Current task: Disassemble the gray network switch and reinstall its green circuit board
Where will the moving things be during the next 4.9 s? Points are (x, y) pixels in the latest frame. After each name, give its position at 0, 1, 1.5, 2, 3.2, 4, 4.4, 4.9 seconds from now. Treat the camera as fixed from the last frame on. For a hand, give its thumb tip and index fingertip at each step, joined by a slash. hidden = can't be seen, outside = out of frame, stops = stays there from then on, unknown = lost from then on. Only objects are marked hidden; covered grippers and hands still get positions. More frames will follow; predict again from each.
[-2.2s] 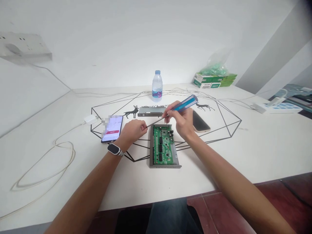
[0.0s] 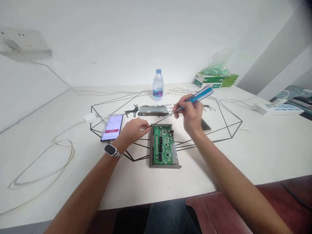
blue-handled screwdriver: (186, 104) (178, 100) (170, 88) (161, 93) (157, 97) stops
left hand: (149, 128)/(148, 130) (147, 126)/(146, 129) (156, 125)/(155, 127) (157, 122)/(157, 122) (160, 119)/(158, 122) stops
right hand: (180, 101)/(181, 106) (166, 104)/(167, 99) (163, 104)/(161, 102) (157, 107)/(155, 107) (155, 113)/(154, 111) stops

